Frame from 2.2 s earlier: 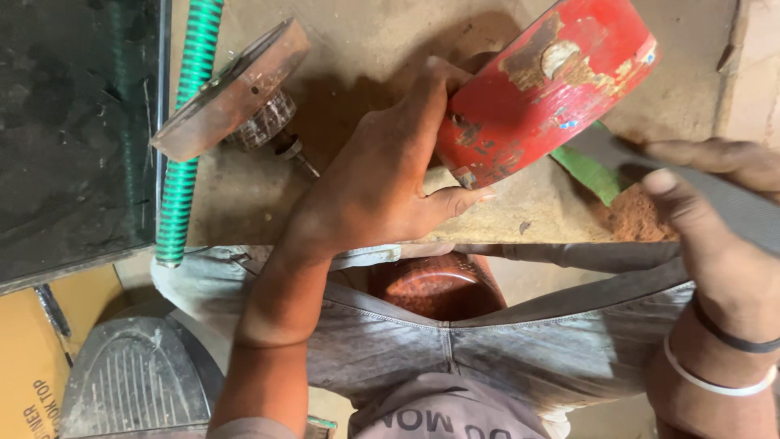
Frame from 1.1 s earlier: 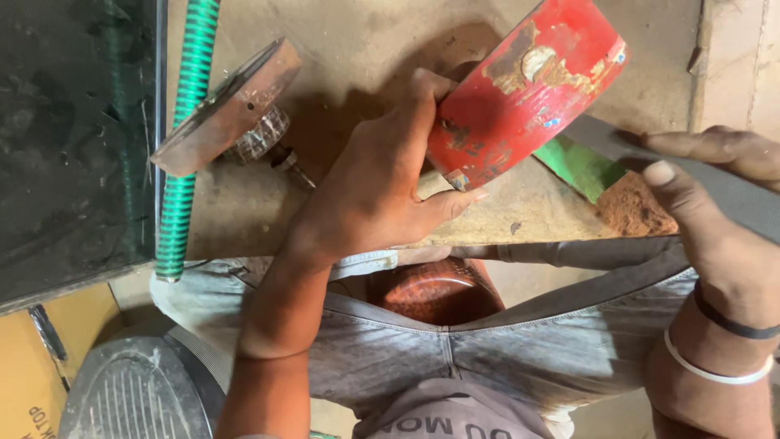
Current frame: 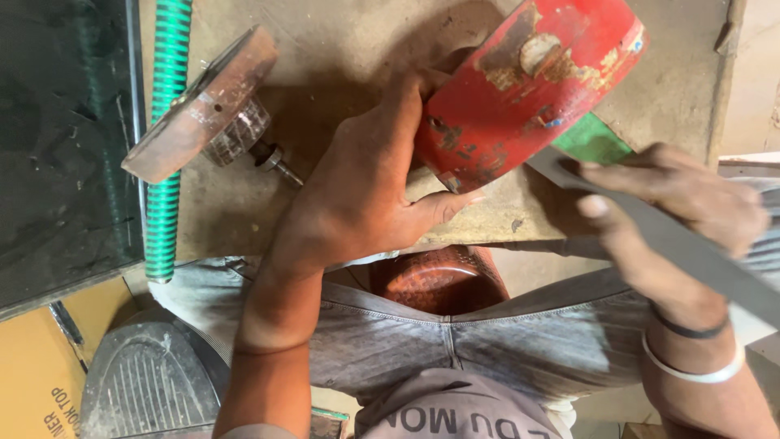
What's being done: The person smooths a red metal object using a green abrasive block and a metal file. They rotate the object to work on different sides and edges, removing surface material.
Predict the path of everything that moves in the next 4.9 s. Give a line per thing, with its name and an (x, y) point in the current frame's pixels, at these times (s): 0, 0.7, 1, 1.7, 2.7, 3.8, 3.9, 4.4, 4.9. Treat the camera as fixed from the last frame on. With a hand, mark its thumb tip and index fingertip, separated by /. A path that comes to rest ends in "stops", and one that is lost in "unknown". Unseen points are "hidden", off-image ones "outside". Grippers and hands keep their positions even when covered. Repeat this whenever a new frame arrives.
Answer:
red metal motor housing: (529, 88) (518, 91) (525, 88) (524, 87) (522, 88) (525, 97) (528, 90) (523, 95) (513, 80)
flat metal file with wooden handle: (682, 251) (660, 270) (651, 274) (674, 271) (674, 268) (661, 271) (666, 257) (642, 274) (651, 269)
right hand: (589, 194)/(601, 182) (574, 204)/(588, 192) (560, 206)/(574, 195) (575, 216)/(595, 193) (579, 203)/(600, 185) (569, 203)/(597, 176) (579, 198)/(604, 174) (565, 197)/(580, 179) (565, 185)/(585, 159)

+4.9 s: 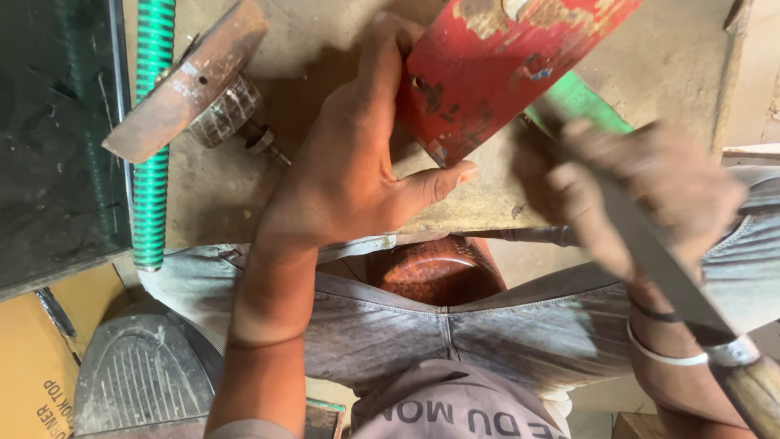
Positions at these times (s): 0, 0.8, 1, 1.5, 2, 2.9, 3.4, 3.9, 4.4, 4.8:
red metal motor housing: (512, 55) (511, 66) (509, 70) (509, 66) (495, 63) (551, 72) (531, 69) (389, 34) (440, 57) (453, 64)
flat metal file with wooden handle: (652, 254) (678, 230) (676, 230) (682, 221) (632, 259) (723, 212) (765, 187) (746, 182) (710, 196) (703, 197)
left hand: (472, 166)/(428, 59) (469, 169)/(432, 66) (467, 168)/(430, 62) (464, 166)/(429, 61) (473, 163)/(422, 27) (446, 136)/(441, 95) (467, 156)/(455, 53) (422, 108)/(337, 31) (422, 112)/(380, 17) (436, 130)/(395, 41)
right hand: (565, 168)/(586, 142) (564, 157)/(577, 146) (566, 171)/(575, 155) (566, 161)/(580, 134) (567, 148)/(575, 123) (712, 215)/(715, 180) (768, 211)/(752, 177) (729, 233)/(728, 177) (683, 201)/(675, 147) (670, 197)/(674, 155)

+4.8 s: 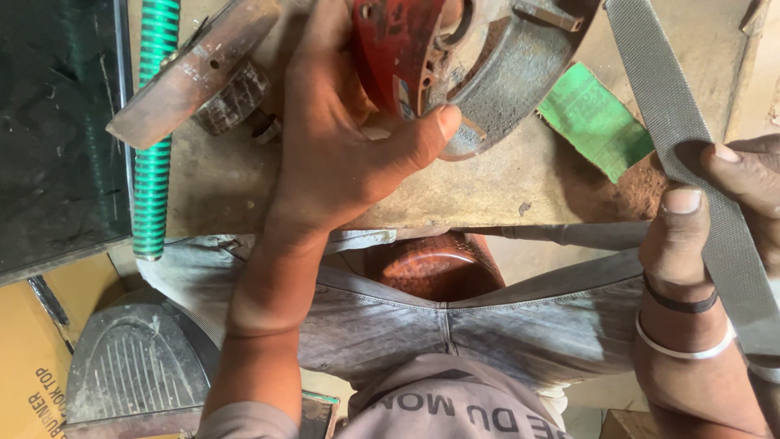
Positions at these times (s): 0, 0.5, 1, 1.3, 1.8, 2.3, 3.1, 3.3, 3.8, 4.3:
flat metal file with wooden handle: (712, 198) (705, 231) (683, 228) (682, 226) (668, 257) (683, 239) (679, 253) (690, 230) (707, 234) (690, 234)
left hand: (449, 119)/(411, 26) (454, 126)/(410, 35) (452, 135)/(410, 12) (452, 136)/(411, 4) (454, 135)/(407, 2) (460, 130)/(410, 13) (463, 129)/(409, 14) (462, 131)/(408, 25) (462, 127)/(405, 16) (462, 139)/(406, 19)
right hand: (680, 196)/(683, 154) (661, 208)/(679, 190) (615, 201)/(621, 176) (609, 198)/(616, 178) (614, 202)/(618, 171) (624, 197)/(635, 175) (622, 210)/(624, 179) (628, 205)/(638, 175) (636, 210)/(651, 190) (622, 207)/(633, 184)

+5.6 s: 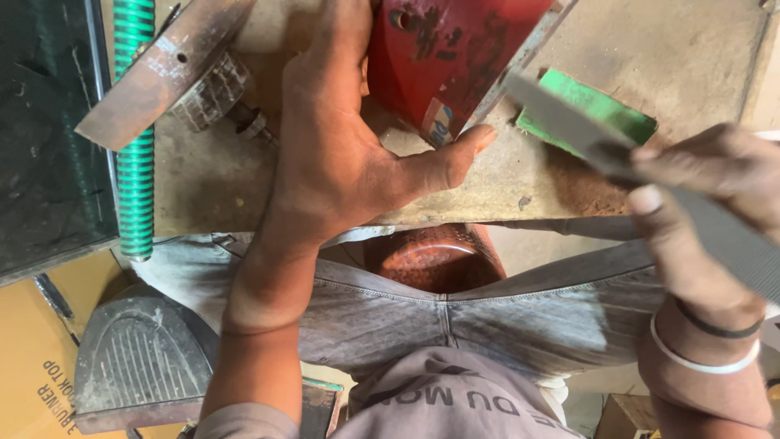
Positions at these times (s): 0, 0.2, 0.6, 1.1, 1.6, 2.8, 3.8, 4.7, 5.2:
flat metal file with wooden handle: (707, 222) (717, 214) (686, 257) (703, 239) (691, 240) (721, 207) (697, 230) (695, 248) (699, 238)
left hand: (476, 142)/outside (478, 138)/outside (475, 136)/outside (472, 133)/(412, 7) (474, 132)/outside (480, 138)/(413, 7) (470, 147)/(419, 8) (466, 142)/outside (471, 139)/(410, 2)
right hand: (630, 209)/(634, 186) (637, 194)/(644, 170) (619, 195)/(632, 169) (638, 184)/(644, 161) (639, 188)/(648, 164) (650, 186)/(667, 156) (623, 193)/(630, 162) (619, 202)/(635, 177) (616, 194)/(631, 164)

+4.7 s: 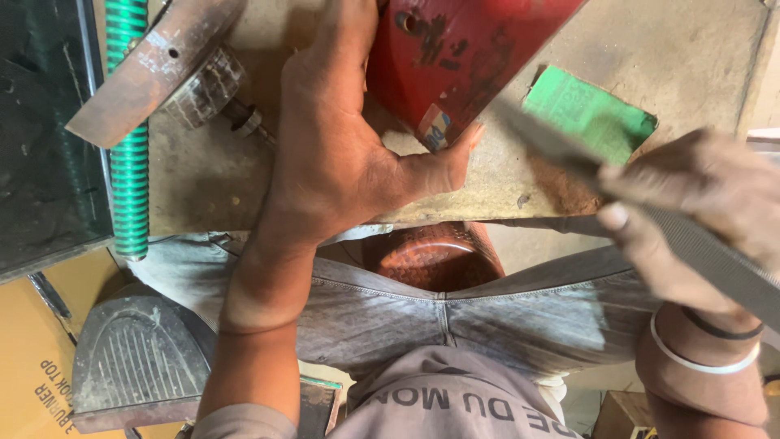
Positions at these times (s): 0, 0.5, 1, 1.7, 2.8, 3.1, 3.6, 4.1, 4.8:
red metal motor housing: (469, 44) (468, 41) (464, 33) (459, 26) (461, 23) (459, 22) (461, 20) (462, 19) (468, 8)
flat metal file with wooden handle: (695, 244) (699, 235) (746, 142) (743, 151) (749, 149) (748, 152) (750, 152) (748, 153) (747, 158)
left hand: (464, 138)/outside (469, 134)/outside (468, 124)/outside (468, 126)/outside (468, 125)/outside (469, 124)/outside (468, 122)/outside stops
right hand: (618, 198)/(634, 173) (615, 190)/(631, 159) (726, 172)/(729, 136) (711, 165)/(725, 126) (712, 166)/(724, 126) (709, 163)/(723, 130) (701, 160)/(720, 134) (700, 154)/(719, 124) (697, 162)/(717, 141)

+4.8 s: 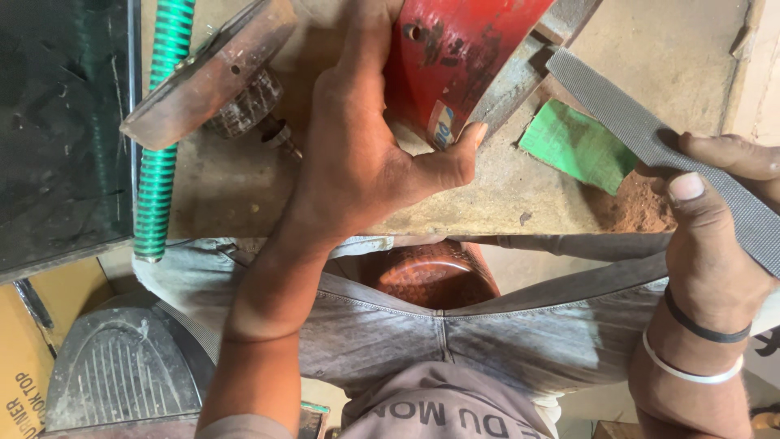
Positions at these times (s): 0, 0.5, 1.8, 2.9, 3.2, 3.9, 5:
flat metal file with wooden handle: (717, 185) (713, 191) (710, 222) (744, 163) (740, 163) (738, 162) (729, 166)
left hand: (479, 136)/(425, 21) (479, 137)/(427, 33) (486, 147)/(437, 44) (487, 142)/(433, 51) stops
right hand: (675, 187)/(692, 170) (665, 186)/(685, 167) (627, 186)/(642, 173) (737, 190)/(734, 168) (730, 188)/(727, 167) (725, 190)/(726, 165) (711, 179)/(714, 160)

